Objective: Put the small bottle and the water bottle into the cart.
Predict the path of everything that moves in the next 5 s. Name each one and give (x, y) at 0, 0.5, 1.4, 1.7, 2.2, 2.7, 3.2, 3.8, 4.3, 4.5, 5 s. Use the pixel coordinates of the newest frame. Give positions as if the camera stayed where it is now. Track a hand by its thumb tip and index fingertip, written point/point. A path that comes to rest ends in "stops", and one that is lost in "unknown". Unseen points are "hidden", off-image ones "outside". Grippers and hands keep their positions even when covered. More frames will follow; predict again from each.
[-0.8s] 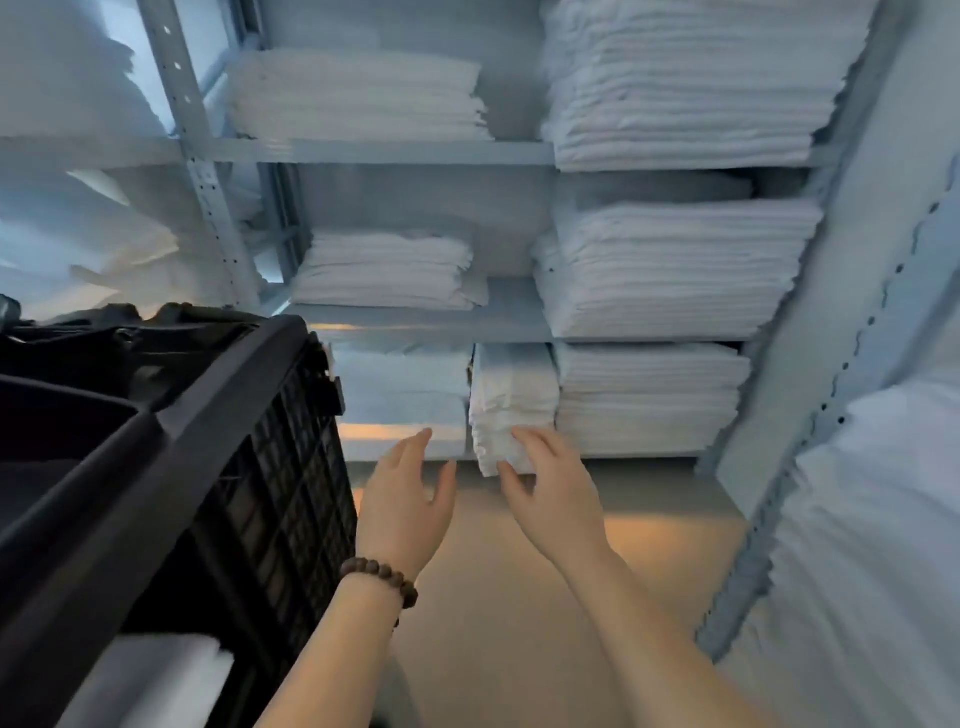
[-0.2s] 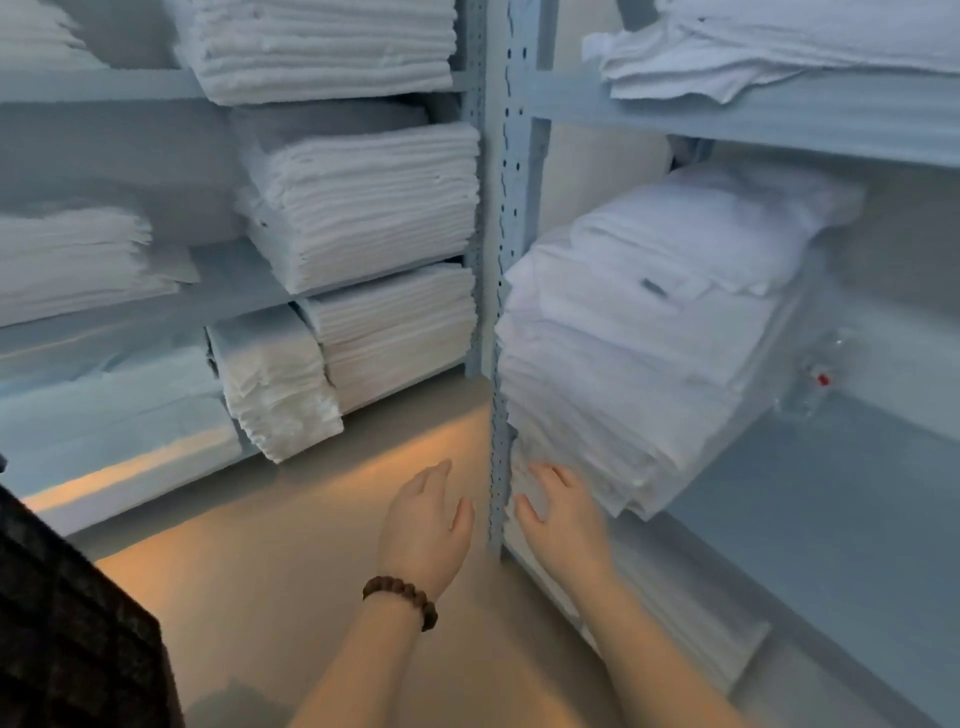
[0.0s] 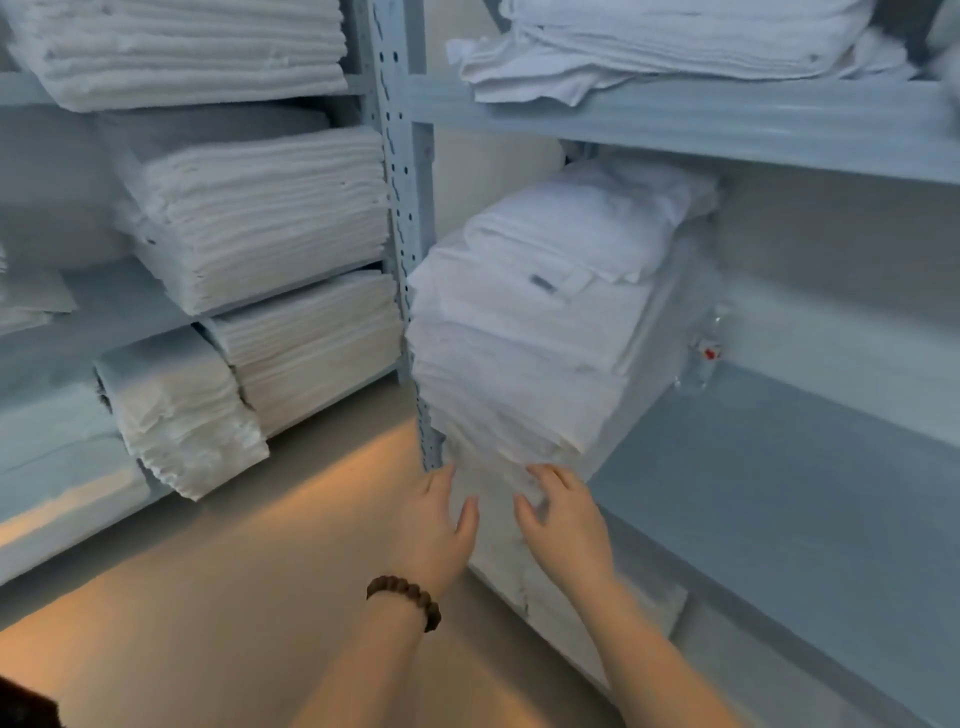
clear water bottle with white cap: (703, 354) (703, 354) (703, 354) (703, 354) (709, 352) (720, 367) (750, 359) (741, 393) (593, 468) (477, 508) outside
left hand: (473, 494)/(461, 462) (717, 496)/(690, 458) (720, 408)/(700, 382) (714, 405)/(691, 375) (698, 407)/(674, 372) (711, 414)/(673, 379) (735, 415)/(719, 389) (750, 474)/(720, 437) (621, 576)/(572, 534) (527, 625)/(475, 592) outside
right hand: (519, 492)/(526, 463) (781, 513)/(787, 488) (740, 424)/(748, 409) (707, 390)/(732, 371) (696, 353)/(718, 347) (713, 373)/(733, 359) (748, 367)/(770, 343) (758, 413)/(773, 373) (634, 511)/(647, 445) (524, 568)/(511, 471) outside

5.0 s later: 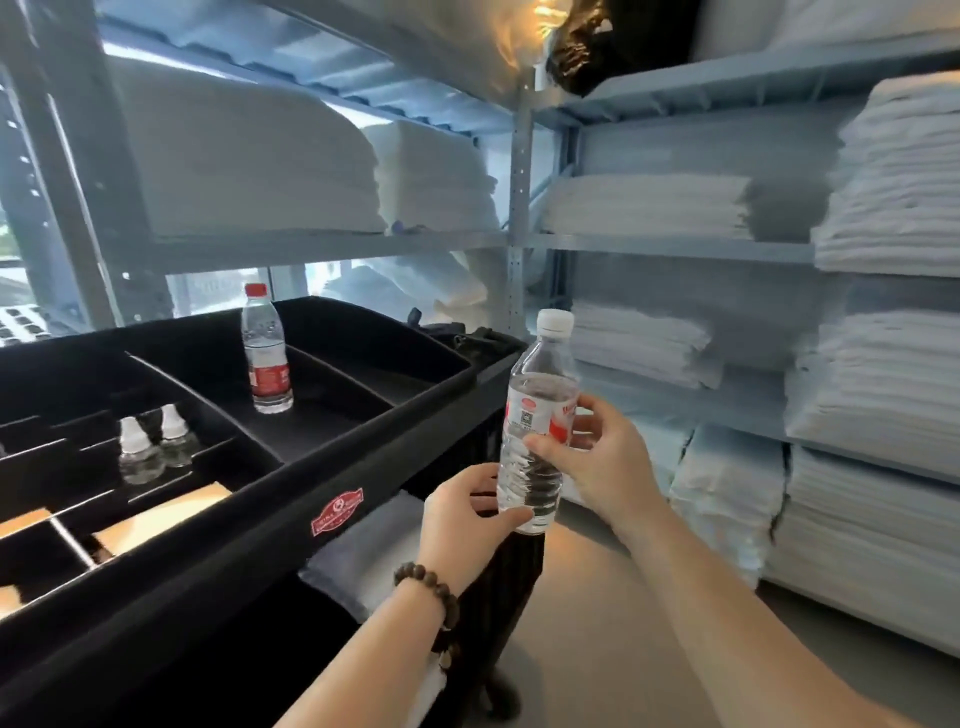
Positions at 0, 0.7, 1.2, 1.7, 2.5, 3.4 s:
clear water bottle with white cap: (538, 423) (327, 316) (275, 349) (248, 360) (218, 350) (231, 341)
left hand: (532, 504)/(513, 469) (337, 383)/(318, 361) (280, 378)/(255, 360) (241, 365)/(225, 344) (199, 351)/(193, 328) (218, 344)/(222, 331)
right hand: (526, 433)/(554, 395) (321, 326)/(334, 299) (272, 363)/(274, 338) (248, 378)/(236, 356) (242, 369)/(207, 342) (256, 361)/(238, 337)

